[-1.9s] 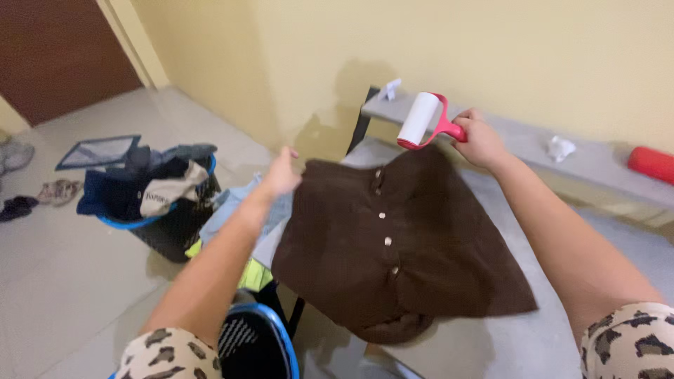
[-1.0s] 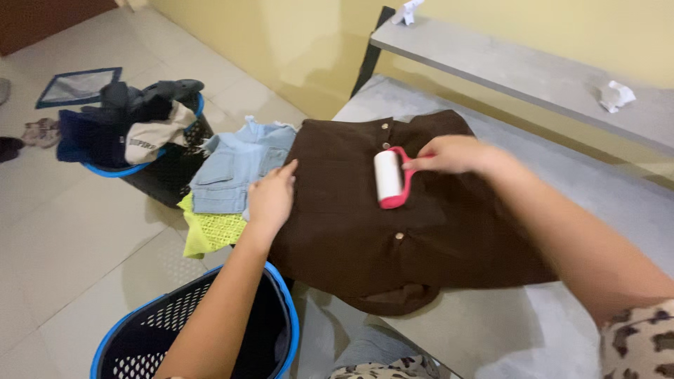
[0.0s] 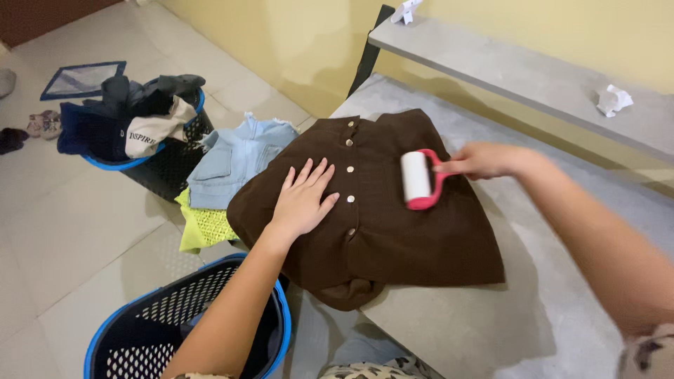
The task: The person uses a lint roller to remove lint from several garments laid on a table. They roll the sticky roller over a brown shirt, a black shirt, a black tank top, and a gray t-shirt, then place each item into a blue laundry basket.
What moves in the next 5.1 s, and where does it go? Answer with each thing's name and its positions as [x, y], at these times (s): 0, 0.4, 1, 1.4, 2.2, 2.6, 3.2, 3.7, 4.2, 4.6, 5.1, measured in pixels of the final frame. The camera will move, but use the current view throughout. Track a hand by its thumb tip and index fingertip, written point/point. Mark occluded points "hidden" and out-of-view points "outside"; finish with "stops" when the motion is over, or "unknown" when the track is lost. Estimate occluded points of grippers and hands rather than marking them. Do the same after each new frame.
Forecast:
red lint roller with white roll: [423, 178] [404, 160] [485, 179] [394, 132] [467, 132] [419, 157] [457, 188] [446, 153] [284, 227] [349, 209] [317, 179]
brown buttoned garment: [360, 208] [360, 208] [360, 208] [360, 208] [360, 208] [376, 181] [375, 184] [376, 187] [381, 173] [377, 169] [380, 181]
left hand: [335, 197]/[330, 167] [338, 197]/[332, 167] [335, 196]/[329, 169] [367, 181]/[359, 129] [369, 173]/[354, 126] [383, 142]/[362, 105] [376, 244]/[380, 182] [279, 203]/[258, 188] [264, 217]/[254, 228] [261, 216]/[254, 228] [254, 195]/[240, 196]
right hand: [439, 172]/[459, 184] [429, 153]/[434, 161] [496, 168]/[513, 173] [411, 121]/[427, 135] [484, 123]/[506, 139] [439, 146]/[465, 165] [471, 179]/[496, 189] [474, 149]/[482, 152] [306, 222]/[298, 208] [375, 206]/[368, 192] [341, 169]/[331, 160]

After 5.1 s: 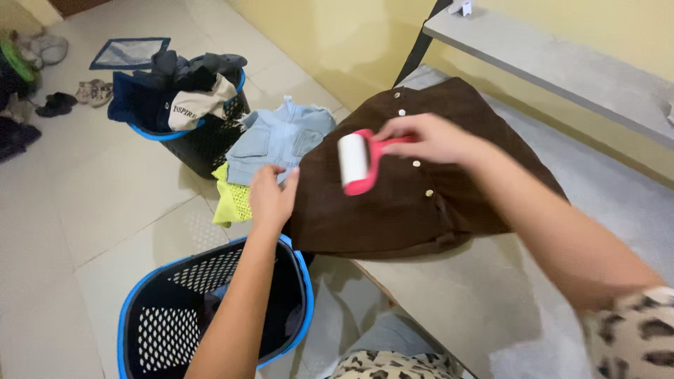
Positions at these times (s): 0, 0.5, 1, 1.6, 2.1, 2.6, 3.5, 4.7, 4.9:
red lint roller with white roll: [361, 160] [398, 161] [467, 134] [387, 55] [346, 96] [249, 199] [282, 248] [364, 22] outside
brown buttoned garment: [417, 173] [413, 165] [408, 170] [291, 137] [229, 141] outside stops
black shirt: hidden hidden hidden hidden hidden [260, 309] [236, 297] [335, 177] [378, 169]
left hand: [295, 171]/[280, 171] [307, 166]/[299, 160] [320, 165]/[306, 163] [224, 93]/[230, 59] [228, 141]/[199, 103] [250, 285]/[249, 282] [275, 279]/[280, 273] [336, 160]/[336, 85] [415, 120]/[418, 59]
right hand: [388, 153]/[378, 143] [421, 154]/[414, 143] [480, 149]/[495, 143] [381, 96]/[392, 90] [365, 120]/[370, 116] [283, 219]/[279, 212] [311, 259]/[310, 250] [372, 125]/[365, 68] [478, 98]/[479, 39]

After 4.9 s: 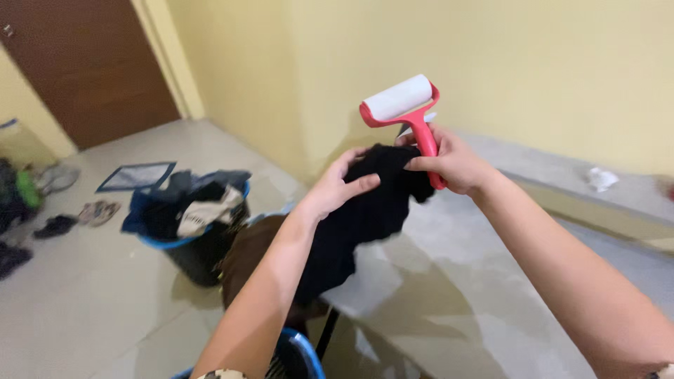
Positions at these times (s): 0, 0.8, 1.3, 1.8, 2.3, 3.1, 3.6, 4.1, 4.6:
red lint roller with white roll: [403, 108] [431, 119] [415, 111] [458, 93] [496, 85] [489, 230] [440, 210] [516, 218] [404, 216]
black shirt: [358, 216] [406, 209] [393, 207] [394, 210] [373, 198] [404, 245] [412, 252] [445, 264] [459, 270]
left hand: [376, 182]/[373, 150] [370, 146]/[383, 132] [338, 145]/[344, 141] [343, 199]/[347, 173] [306, 120]/[308, 115] [340, 304]/[359, 297] [389, 270]/[380, 230] [431, 302]/[414, 262] [358, 247]/[341, 225]
right hand: [409, 166]/[402, 137] [446, 156]/[437, 139] [430, 143]/[425, 139] [468, 143]/[462, 121] [482, 118]/[485, 109] [519, 246]/[508, 244] [451, 240]/[458, 235] [521, 246]/[535, 239] [425, 213]/[423, 219]

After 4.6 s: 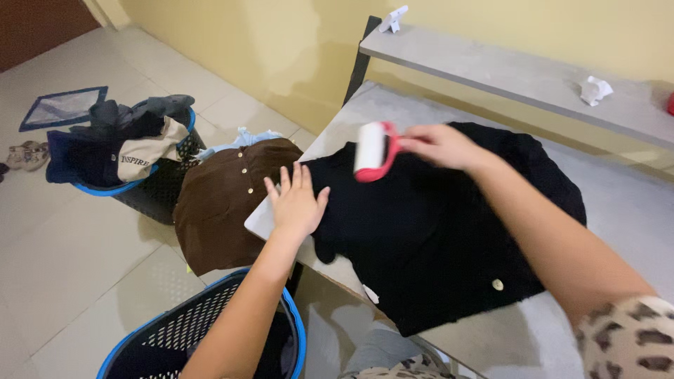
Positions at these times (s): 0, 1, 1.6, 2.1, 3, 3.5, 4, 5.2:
red lint roller with white roll: [377, 151] [458, 134] [366, 202] [467, 168] [481, 214] [455, 216] [523, 245] [609, 264]
left hand: [327, 190]/[304, 166] [305, 193]/[294, 166] [314, 208]/[312, 180] [311, 206]/[306, 179] [322, 217]/[318, 190] [403, 229]/[405, 195] [410, 240]/[414, 208] [421, 274]/[420, 208]
right hand: [402, 146]/[400, 151] [480, 128]/[480, 131] [383, 195]/[387, 190] [491, 158]/[495, 158] [508, 197]/[508, 203] [484, 213]/[484, 222] [555, 245]/[563, 244] [659, 274]/[647, 282]

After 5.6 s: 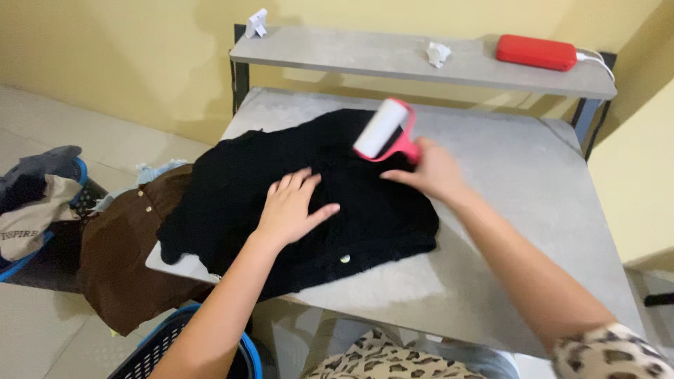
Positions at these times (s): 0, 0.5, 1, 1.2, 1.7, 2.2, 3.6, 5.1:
red lint roller with white roll: [386, 133] [454, 112] [363, 122] [361, 124] [370, 100] [324, 141] [371, 139] [351, 195]
left hand: [337, 209]/[317, 176] [319, 220]/[299, 172] [326, 163]/[319, 136] [321, 169]/[307, 134] [311, 165]/[291, 138] [296, 153]/[297, 132] [324, 182]/[308, 139] [322, 236]/[312, 164]
right hand: [390, 179]/[416, 154] [462, 145]/[474, 139] [379, 154]/[391, 134] [388, 141]/[388, 129] [399, 113]/[395, 100] [331, 128]/[352, 135] [387, 126]/[398, 135] [362, 183]/[380, 188]

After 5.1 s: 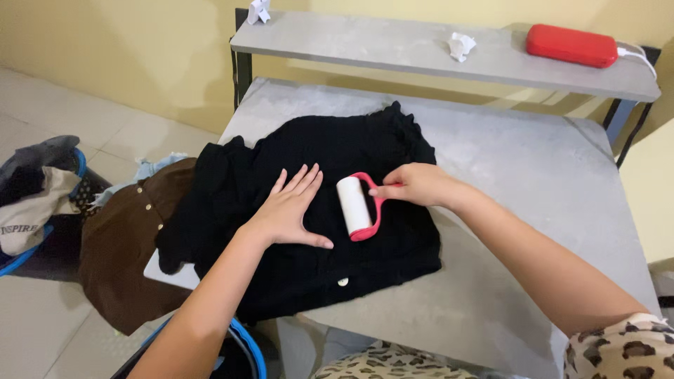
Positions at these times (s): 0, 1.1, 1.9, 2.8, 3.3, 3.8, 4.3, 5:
red lint roller with white roll: [360, 206] [361, 226] [401, 214] [408, 32] outside [385, 70] [306, 126] [349, 140]
black shirt: [305, 211] [305, 211] [306, 221] [297, 184] [347, 195] [348, 216] [355, 225] [355, 225]
left hand: [328, 251]/[318, 172] [329, 277]/[323, 193] [238, 353]/[243, 306] [168, 211]/[177, 198] [94, 76]/[121, 75] [231, 154]/[237, 134] [265, 168]/[260, 145] [254, 171]/[247, 147]
right hand: [373, 196]/[391, 199] [377, 217]/[395, 223] [440, 263]/[428, 227] [414, 95]/[422, 83] outside [404, 103]/[412, 90] [323, 126]/[333, 134] [356, 128]/[375, 127]

